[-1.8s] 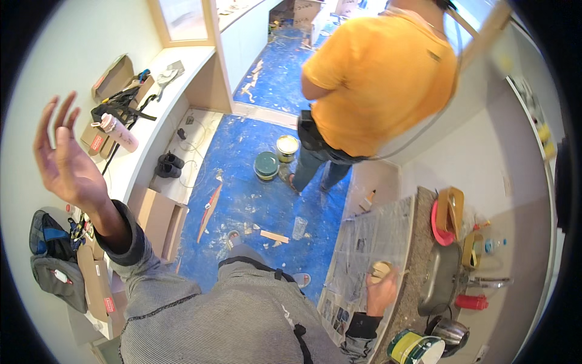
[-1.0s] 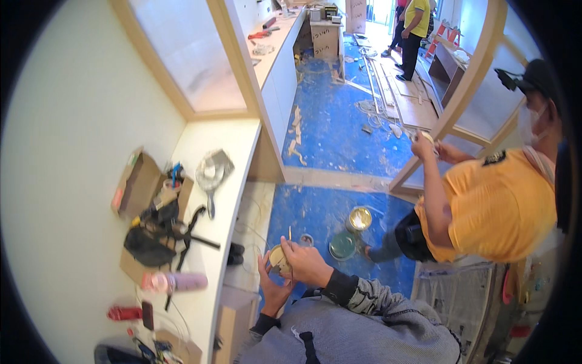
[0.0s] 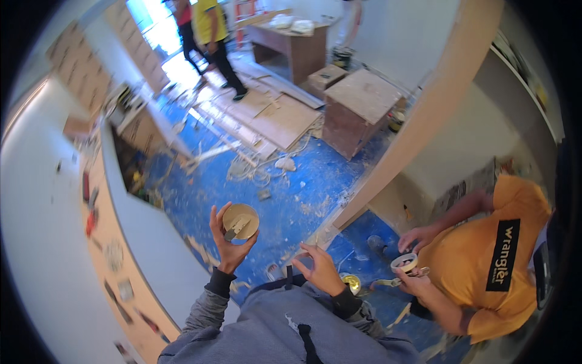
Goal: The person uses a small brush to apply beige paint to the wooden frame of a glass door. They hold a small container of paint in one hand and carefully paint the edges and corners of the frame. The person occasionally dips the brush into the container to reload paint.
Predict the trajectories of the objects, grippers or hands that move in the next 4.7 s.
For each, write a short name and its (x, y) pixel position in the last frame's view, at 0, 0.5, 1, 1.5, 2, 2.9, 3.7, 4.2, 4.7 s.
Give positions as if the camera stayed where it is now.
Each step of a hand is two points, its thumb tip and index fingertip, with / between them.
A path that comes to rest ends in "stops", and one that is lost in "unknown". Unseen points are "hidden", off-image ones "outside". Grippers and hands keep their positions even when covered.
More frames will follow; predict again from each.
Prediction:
small container of beige paint with a metal blade in it: (240, 222) (296, 106) (364, 80) (409, 74) (419, 74) (421, 57) (418, 52) (417, 52) (421, 56)
thin purple paintbrush with gold ferrule: (341, 283) (372, 165) (379, 89) (414, 81) (420, 76) (419, 35) (416, 40) (416, 42) (426, 34)
left hand: (257, 232)/(215, 205) (302, 122)/(283, 88) (360, 87)/(364, 67) (397, 81)/(407, 61) (411, 84)/(423, 62) (409, 61)/(435, 54) (404, 55)/(432, 50) (404, 56)/(430, 50) (410, 60)/(434, 53)
right hand: (295, 262)/(302, 243) (309, 120)/(321, 108) (356, 86)/(378, 81) (398, 70)/(417, 80) (408, 68)/(424, 82) (424, 40)/(428, 39) (413, 47)/(416, 45) (411, 47)/(414, 47) (425, 33)/(428, 39)

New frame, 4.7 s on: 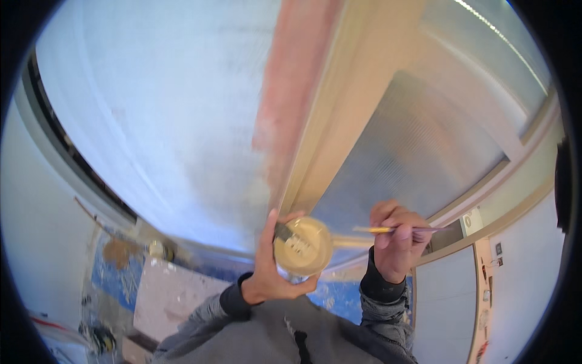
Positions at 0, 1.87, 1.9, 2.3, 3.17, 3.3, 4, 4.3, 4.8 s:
thin purple paintbrush with gold ferrule: (400, 229) (469, 126) (469, 126) (471, 126) (465, 119) (464, 119) (465, 120) stops
right hand: (399, 231)/(386, 224) (461, 94)/(472, 88) (460, 93)/(472, 88) (459, 90)/(472, 85) (450, 82)/(465, 75) (449, 82)/(463, 75) (451, 84)/(467, 76) (454, 90)/(470, 82) (454, 89)/(469, 83)

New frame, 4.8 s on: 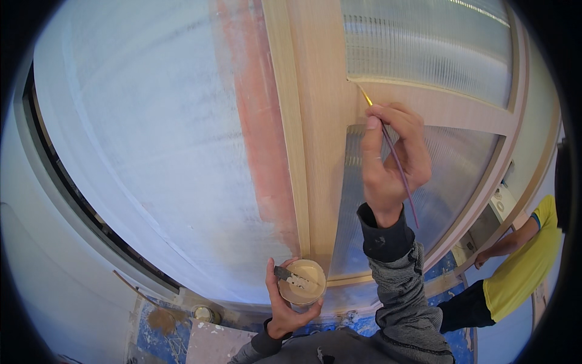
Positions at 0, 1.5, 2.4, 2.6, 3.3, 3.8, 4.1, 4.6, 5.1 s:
thin purple paintbrush with gold ferrule: (392, 148) (381, 146) (385, 143) (386, 138) (383, 139) (396, 150) (370, 144) (365, 144) (373, 133)
right hand: (371, 122)/(376, 111) (360, 121)/(365, 109) (362, 113)/(367, 102) (362, 108)/(367, 97) (359, 110)/(363, 99) (368, 115)/(372, 104) (353, 115)/(349, 90) (359, 116)/(348, 99) (358, 96)/(351, 83)

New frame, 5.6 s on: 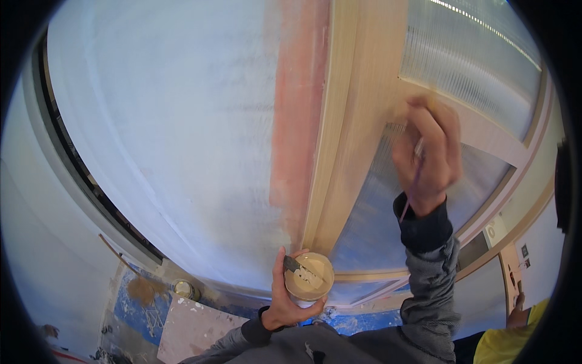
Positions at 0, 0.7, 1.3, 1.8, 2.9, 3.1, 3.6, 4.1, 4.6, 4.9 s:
small container of beige paint with a metal blade in it: (309, 277) (323, 275) (331, 275) stops
thin purple paintbrush with gold ferrule: (421, 155) (359, 255) (361, 243) (362, 241) (360, 242) stops
left hand: (322, 296)/(280, 248) (331, 316)/(286, 232) (221, 125)/(202, 101) (206, 81)/(211, 68) (202, 78)/(206, 67) (202, 77)/(206, 66) (205, 76)/(210, 65) (207, 81)/(216, 68) (211, 82)/(222, 67) (211, 83)/(221, 68)
right hand: (407, 116)/(413, 104) (363, 293)/(352, 241) (375, 276)/(355, 234) (325, 267)/(356, 235) (370, 273)/(355, 239) (370, 271)/(354, 238) (369, 269)/(354, 237) (368, 268)/(352, 238) stops

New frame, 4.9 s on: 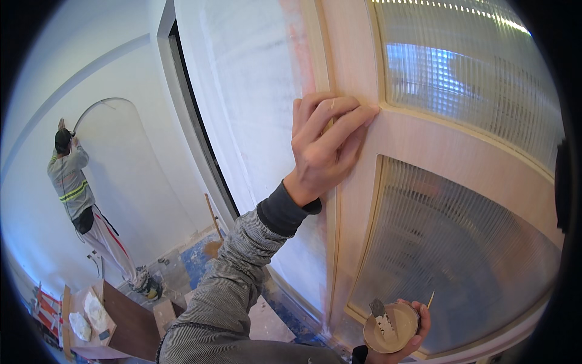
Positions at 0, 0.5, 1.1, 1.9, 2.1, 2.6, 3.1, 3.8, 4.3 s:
small container of beige paint with a metal blade in it: (391, 328) (389, 328) (386, 329) (362, 344) (374, 337) (426, 307) (423, 302) (403, 298) (369, 263)
thin purple paintbrush with gold ferrule: (426, 311) (423, 313) (421, 322) (392, 351) (408, 340) (456, 307) (454, 298) (436, 282) (458, 260)
left hand: (356, 117)/(368, 108) (362, 120)/(356, 121) (352, 113)/(352, 111) (342, 117)/(344, 113) (351, 116)/(354, 115) (347, 131)/(352, 140) (341, 125)/(340, 125) (396, 331)/(405, 275) (376, 293)/(375, 237)
right hand: (419, 337)/(423, 304) (415, 337)/(421, 306) (408, 343)/(416, 310) outside/(394, 338) (388, 356)/(404, 330) (430, 316)/(453, 301) (445, 320)/(451, 293) (433, 297)/(430, 274) (459, 272)/(465, 240)

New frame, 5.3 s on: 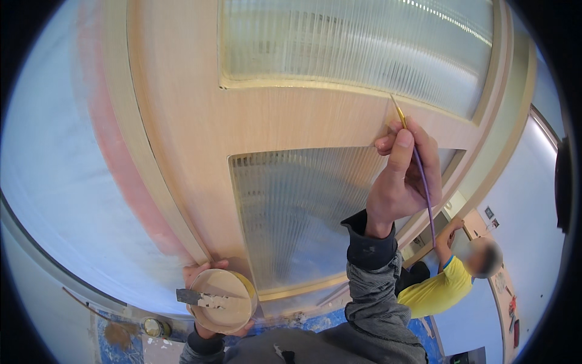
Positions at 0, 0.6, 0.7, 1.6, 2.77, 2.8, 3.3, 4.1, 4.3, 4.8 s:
small container of beige paint with a metal blade in it: (223, 300) (220, 303) (222, 303) (227, 296) (259, 292) (260, 292) (262, 287) (234, 293) (242, 285) (235, 291)
thin purple paintbrush with gold ferrule: (417, 162) (410, 170) (411, 168) (417, 167) (318, 263) (319, 261) (313, 246) (441, 200) (437, 178) (431, 178)
left hand: (259, 323)/(207, 264) (255, 328)/(206, 267) (260, 326)/(211, 266) (259, 325)/(211, 262) (281, 318)/(240, 261) (282, 317)/(241, 260) (282, 315)/(247, 255) (259, 320)/(218, 267) (271, 314)/(223, 260) (263, 317)/(226, 265)
right hand: (397, 133)/(405, 118) (385, 138)/(397, 123) (384, 136)/(398, 123) (393, 132)/(403, 122) (261, 286)/(268, 279) (262, 282)/(270, 277) (267, 274)/(276, 269) (425, 176)/(432, 159) (420, 143)/(430, 131) (412, 142)/(422, 130)

